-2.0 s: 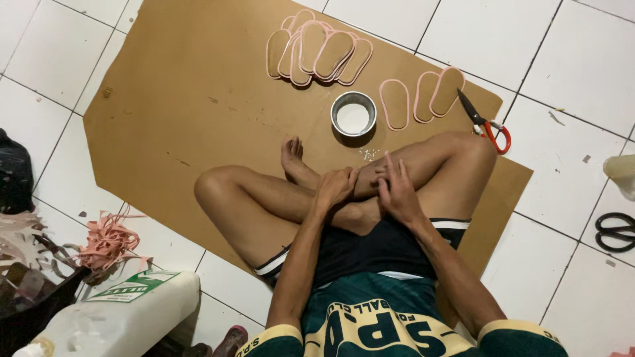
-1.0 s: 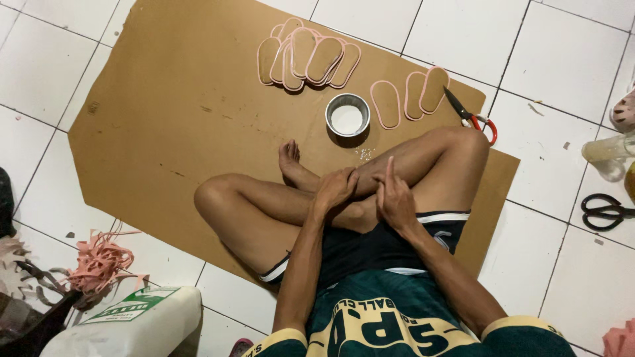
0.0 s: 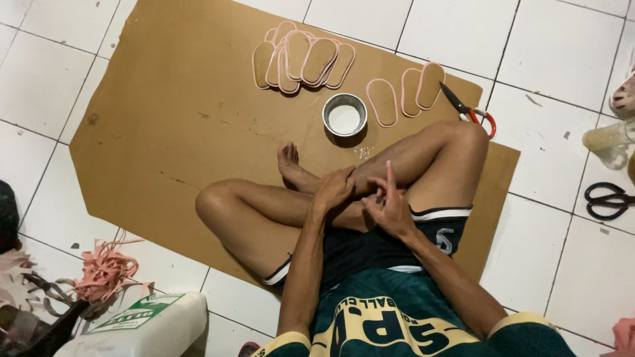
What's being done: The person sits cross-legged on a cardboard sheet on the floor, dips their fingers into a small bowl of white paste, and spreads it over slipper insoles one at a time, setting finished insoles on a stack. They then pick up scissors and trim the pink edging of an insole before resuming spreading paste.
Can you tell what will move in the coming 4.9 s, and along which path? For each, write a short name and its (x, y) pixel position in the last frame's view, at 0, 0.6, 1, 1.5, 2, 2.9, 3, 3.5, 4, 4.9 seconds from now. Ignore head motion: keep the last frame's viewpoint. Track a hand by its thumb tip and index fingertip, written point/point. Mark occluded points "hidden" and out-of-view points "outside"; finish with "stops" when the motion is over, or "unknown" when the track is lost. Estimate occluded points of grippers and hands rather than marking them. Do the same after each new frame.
brown insole with pink edging: (430, 85) (430, 85) (430, 85) (430, 85) (430, 85) (430, 85) (430, 85) (427, 115) (383, 144) (344, 166)
left hand: (356, 174)/(357, 160) (357, 188)/(355, 160) (366, 198)/(370, 167) (345, 194)/(332, 174) (331, 177)/(332, 173) (382, 204)/(381, 201) (374, 201)/(377, 193) (357, 190)/(356, 183) (346, 168)/(348, 163) (337, 158)/(339, 155)
right hand: (362, 200)/(392, 159) (357, 197)/(376, 159) (405, 170)/(413, 152) (348, 203)/(357, 171) (352, 190)/(366, 159) (422, 123)/(467, 100) (415, 109)/(461, 83) (417, 124)/(459, 104) (389, 144)/(418, 115) (362, 172)/(372, 140)

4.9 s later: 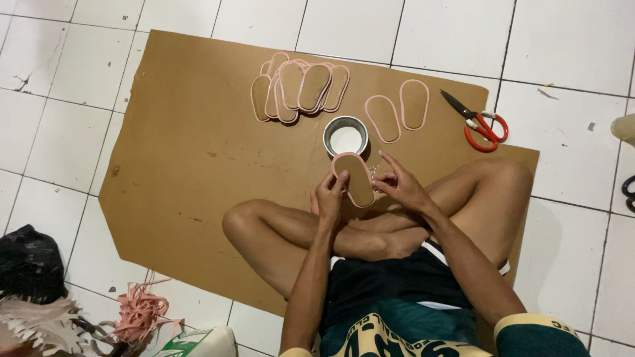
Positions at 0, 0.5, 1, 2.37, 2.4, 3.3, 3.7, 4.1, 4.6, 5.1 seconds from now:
red-handled scissors: (474, 120) (474, 120) (475, 117) (378, 201) (378, 202) (383, 216) (378, 218) (375, 219) (376, 224) (344, 184)
brown insole with pink edging: (353, 179) (353, 181) (349, 180) (341, 197) (341, 198) (337, 206) (333, 208) (331, 210) (319, 213) (302, 216)
left hand: (345, 171)/(348, 168) (352, 173)/(352, 167) (345, 172)/(344, 163) (345, 179)/(345, 166) (345, 179)/(346, 166) (345, 192)/(344, 176) (341, 191)/(340, 177) (339, 194)/(338, 177) (332, 201)/(330, 182) (315, 219)/(311, 192)
right hand: (372, 183)/(379, 149) (380, 175)/(390, 143) (458, 126)/(486, 94) (372, 209)/(366, 203) (372, 210)/(367, 204) (376, 225)/(373, 218) (373, 229)/(367, 216) (371, 228)/(371, 222) (373, 231)/(377, 229) (333, 200)/(337, 178)

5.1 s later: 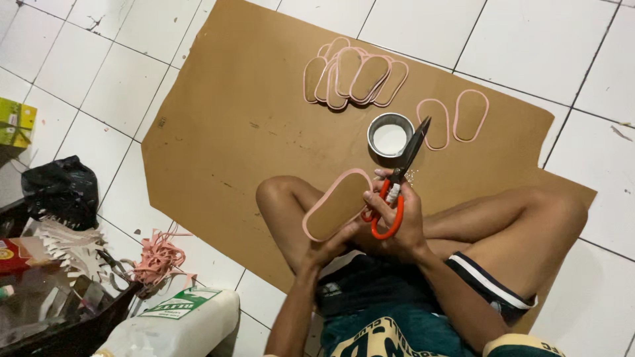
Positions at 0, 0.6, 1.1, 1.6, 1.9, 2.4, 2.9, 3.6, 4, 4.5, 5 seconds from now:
red-handled scissors: (397, 180) (388, 208) (391, 211) (395, 216) (421, 190) (508, 152) (481, 130) (477, 139) (435, 205) (434, 214) (432, 218)
brown insole with pink edging: (337, 204) (332, 186) (333, 188) (331, 186) (330, 175) (350, 159) (324, 153) (328, 146) stops
brown insole with pink edging: (470, 115) (470, 115) (470, 115) (470, 115) (470, 115) (470, 115) (473, 112) (418, 161) (409, 162) (412, 169) (414, 173)
left hand: (349, 210)/(349, 183) (345, 188)/(340, 174) (346, 191)/(343, 178) (343, 189)/(341, 177) (339, 179)/(343, 174) (343, 156)/(339, 150) (333, 161)/(325, 153) (412, 163)/(406, 148) (394, 156)/(387, 136) (395, 165)/(388, 143) (398, 170)/(392, 148)
right hand: (369, 196)/(377, 175) (377, 214)/(371, 206) (378, 215)/(373, 210) (382, 220)/(378, 219) (411, 190)/(410, 199) (495, 139)/(530, 138) (464, 126)/(499, 112) (453, 153)/(478, 122) (416, 205)/(415, 201) (411, 210)/(412, 206) (413, 213)/(414, 224)

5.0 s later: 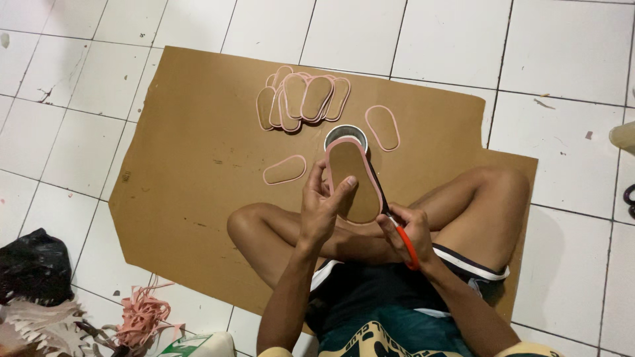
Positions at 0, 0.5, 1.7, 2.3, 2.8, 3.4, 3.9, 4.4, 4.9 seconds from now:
red-handled scissors: (391, 218) (395, 220) (453, 141) stops
brown insole with pink edging: (284, 170) (284, 170) (284, 170) (289, 173) (318, 171) (325, 170) (322, 167) (290, 185) (288, 181)
brown insole with pink edging: (353, 180) (359, 187) (388, 191) (416, 144) stops
left hand: (352, 180)/(343, 160) (358, 187)/(350, 164) (385, 205)/(387, 196) (293, 184)/(282, 175) (324, 182)/(322, 166) (327, 180)/(325, 163) (327, 175)/(322, 163) (294, 186)/(290, 179) (288, 187)/(284, 178)
right hand: (377, 217)/(383, 227) (382, 216)/(383, 229) (394, 175)/(406, 148) (341, 168)/(350, 151) (383, 156)/(371, 139) (375, 221)/(346, 198) (362, 218)/(345, 187) (341, 170)/(352, 150) (354, 179)/(364, 159)

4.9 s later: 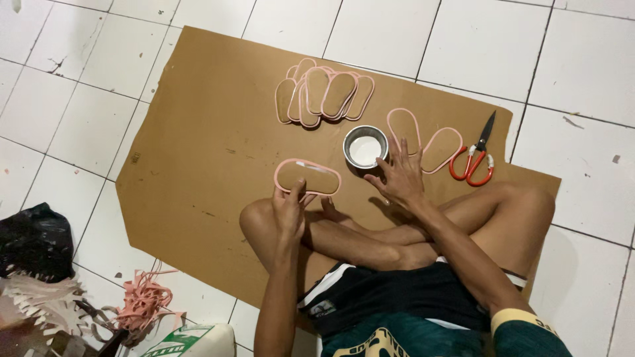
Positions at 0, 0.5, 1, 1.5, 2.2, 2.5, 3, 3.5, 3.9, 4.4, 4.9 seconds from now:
brown insole with pink edging: (308, 178) (325, 174) (326, 172) (336, 168) (353, 185) (351, 185) (342, 172) (339, 169) (306, 179) (319, 172) (338, 169)
left hand: (300, 181)/(296, 171) (313, 168)/(314, 160) (315, 167)/(315, 159) (323, 176)/(316, 161) (346, 191)/(341, 170) (348, 192)/(344, 170) (340, 178)/(330, 159) (336, 177)/(324, 161) (309, 181)/(298, 171) (321, 181)/(312, 167) (332, 176)/(331, 159)
right hand: (366, 179)/(377, 159) (402, 199)/(366, 180) (394, 198)/(360, 177) (364, 195)/(360, 169) (379, 191)/(368, 170) (383, 184)/(373, 163) (381, 207)/(365, 189) (375, 211)/(362, 189) (358, 166)/(368, 149) (369, 176)/(378, 156) (385, 204)/(356, 183)

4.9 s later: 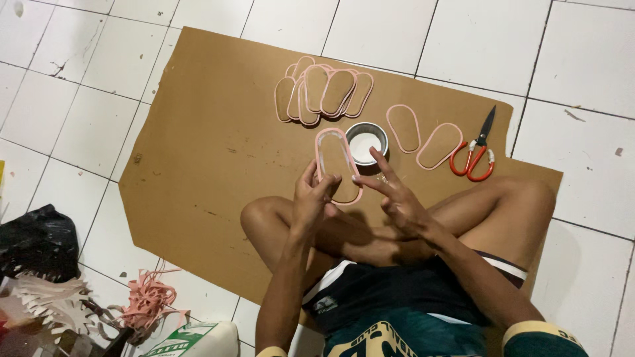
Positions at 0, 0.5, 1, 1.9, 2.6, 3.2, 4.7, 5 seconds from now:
brown insole with pink edging: (338, 167) (334, 162) (325, 168) (347, 200) (345, 196) (343, 187) (335, 168) (324, 163)
left hand: (333, 173)/(331, 157) (334, 170)/(326, 153) (332, 170)/(315, 159) (353, 190)/(355, 176) (346, 179)/(348, 171) (339, 171)/(339, 164) (336, 174)/(332, 160) (326, 170)/(314, 159)
right hand: (385, 201)/(357, 180) (379, 201)/(358, 173) (364, 210)/(357, 179) (389, 193)/(369, 173) (384, 199)/(368, 180) (368, 225)/(366, 213) (378, 189)/(357, 167) (381, 201)/(364, 178)

